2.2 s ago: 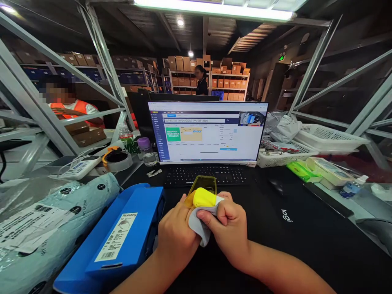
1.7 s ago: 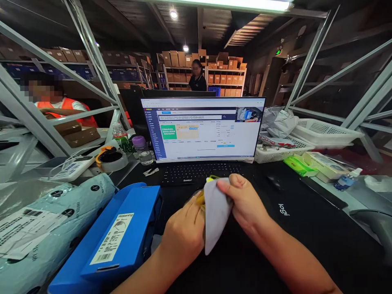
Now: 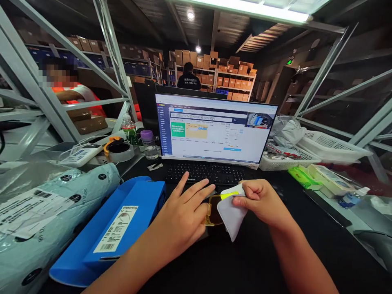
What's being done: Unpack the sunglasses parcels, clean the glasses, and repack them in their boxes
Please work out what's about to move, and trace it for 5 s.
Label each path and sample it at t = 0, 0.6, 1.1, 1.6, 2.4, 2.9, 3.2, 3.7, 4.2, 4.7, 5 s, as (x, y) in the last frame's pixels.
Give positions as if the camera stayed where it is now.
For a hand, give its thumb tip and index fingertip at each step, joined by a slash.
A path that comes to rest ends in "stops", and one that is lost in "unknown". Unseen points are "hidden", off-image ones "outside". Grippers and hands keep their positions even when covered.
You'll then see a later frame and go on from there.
yellow sunglasses lens: (219, 207) (211, 222) (215, 225) (211, 236) (208, 198) (204, 190) (208, 199) (218, 208) (236, 220) (228, 246) (229, 241)
grey cleaning cloth: (233, 212) (219, 250) (232, 236) (219, 240) (281, 175) (271, 164) (272, 167) stops
translucent white lens sleeve: (192, 235) (192, 235) (192, 235) (192, 235) (192, 235) (192, 235) (192, 235) (192, 235) (184, 241) (177, 247) (180, 248)
left hand: (205, 216)/(210, 211) (206, 224)/(213, 229) (208, 235)/(211, 226) (212, 229)/(209, 235) (196, 212)/(197, 204) (199, 202)/(196, 200) (200, 215)/(200, 208) (210, 237)/(205, 216) unknown
right hand: (229, 200)/(258, 199) (203, 230)/(228, 229) (232, 239)/(253, 216) (215, 243)/(239, 231) (285, 160)/(291, 155) (274, 145)/(278, 143) (233, 210)/(224, 175) (239, 216)/(232, 191) (263, 238)/(251, 208) (256, 259)/(239, 226) (257, 255)/(243, 224)

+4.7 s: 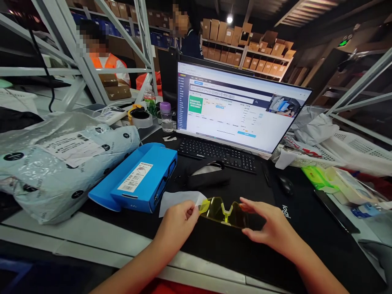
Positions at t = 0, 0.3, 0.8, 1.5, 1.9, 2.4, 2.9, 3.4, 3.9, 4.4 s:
yellow sunglasses lens: (224, 212) (226, 209) (221, 223) (223, 213) (222, 219) (227, 209) (233, 214) (201, 204) (199, 200) (208, 206)
translucent white lens sleeve: (181, 202) (183, 202) (187, 198) (201, 199) (203, 198) (213, 203) (225, 208) (201, 207) (196, 201) (208, 206)
left hand: (196, 207)/(195, 219) (199, 205)/(194, 222) (202, 207)/(195, 223) (216, 212)/(207, 225) (217, 208)/(208, 221) (230, 218)/(223, 231) (229, 216)/(224, 232) (197, 190)/(190, 208) (203, 205)/(193, 188) (198, 212)/(205, 200)
right hand: (248, 229)/(238, 199) (250, 226)/(243, 198) (241, 228)/(233, 209) (239, 224)/(230, 214) (232, 229)/(227, 218) (232, 225)/(231, 205) (230, 233)/(232, 199) (196, 228)/(201, 181) (193, 195)/(195, 185) (221, 205)/(219, 171)

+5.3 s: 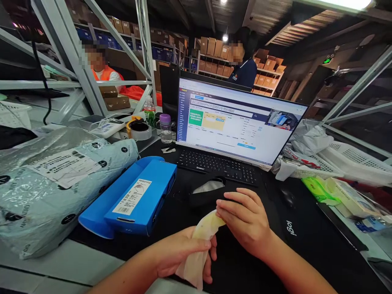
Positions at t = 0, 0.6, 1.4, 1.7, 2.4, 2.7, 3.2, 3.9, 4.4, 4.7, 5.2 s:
yellow sunglasses lens: (208, 229) (218, 217) (250, 166) (205, 189) (211, 200) (208, 206) (202, 204) (201, 210) (205, 206) (209, 207) (208, 201)
translucent white lens sleeve: (201, 243) (215, 219) (246, 169) (202, 190) (202, 203) (199, 209) (197, 204) (199, 209) (206, 204) (210, 203) (209, 199)
black zippered glasses case: (208, 193) (208, 193) (211, 191) (210, 213) (208, 218) (213, 221) (210, 221) (207, 224) (204, 224) (204, 223) (205, 215)
left hand: (213, 242)/(216, 245) (211, 226)/(215, 232) (199, 205)/(204, 194) (192, 225)/(199, 216) (187, 228)/(202, 217) (188, 231)/(205, 218) (188, 235)/(204, 216) (186, 231)/(192, 217) (191, 235)/(190, 217) (193, 228)/(191, 213) (197, 235)/(193, 203)
right hand: (222, 213)/(217, 212) (247, 206)/(242, 201) (249, 177)/(243, 157) (205, 209)/(200, 176) (213, 212)/(208, 181) (219, 220)/(204, 194) (208, 217)/(201, 196) (210, 218)/(201, 198) (211, 215)/(201, 206) (210, 236)/(199, 214) (218, 227)/(208, 208)

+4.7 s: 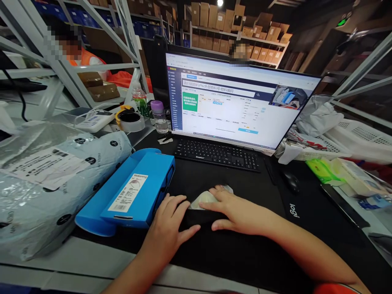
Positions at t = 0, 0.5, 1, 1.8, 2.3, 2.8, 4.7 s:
black zippered glasses case: (205, 213) (205, 205) (208, 207) (213, 202) (212, 201) (213, 211) (212, 218)
left hand: (193, 219)/(190, 205) (198, 224)/(192, 194) (198, 214)/(200, 185) (202, 213)/(201, 174) (202, 213)/(201, 185) (194, 227)/(198, 202) (239, 212)/(234, 220)
right hand: (211, 227)/(199, 205) (219, 217)/(208, 199) (219, 224)/(204, 206) (230, 223)/(227, 197) (231, 218)/(228, 197) (228, 229)/(214, 189) (218, 229)/(208, 200)

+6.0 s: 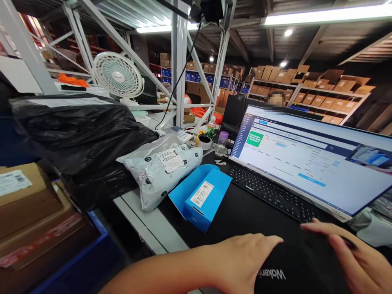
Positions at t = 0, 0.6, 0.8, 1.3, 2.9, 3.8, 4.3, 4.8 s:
black zippered glasses case: (294, 261) (274, 249) (281, 214) (226, 176) (334, 261) (260, 232) (260, 232) hidden
blue Wakening box: (203, 194) (203, 194) (203, 194) (198, 197) (268, 211) (260, 222) (262, 227) (258, 254)
left hand: outside/(284, 242) (260, 282)/(262, 223) (173, 239)/(167, 210) (180, 198)/(182, 195) (243, 168)/(242, 158) (246, 201)/(245, 183) (250, 225)/(249, 201) (252, 280)/(234, 218)

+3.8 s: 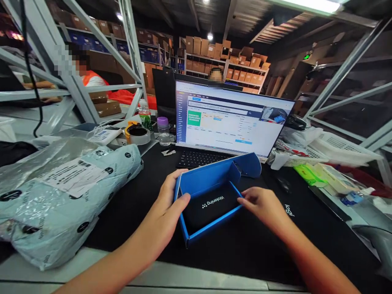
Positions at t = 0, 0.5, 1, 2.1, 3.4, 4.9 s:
blue Wakening box: (212, 196) (218, 200) (221, 222) (216, 220) (207, 193) hidden
left hand: (186, 190)/(185, 171) (195, 212)/(193, 187) (212, 249)/(188, 206) (177, 274)/(174, 226) (191, 213)/(181, 186) unknown
right hand: (237, 197)/(243, 202) (239, 201)/(235, 185) (264, 241)/(261, 209) (249, 231)/(240, 201) (282, 183)/(282, 174) (275, 183)/(275, 178)

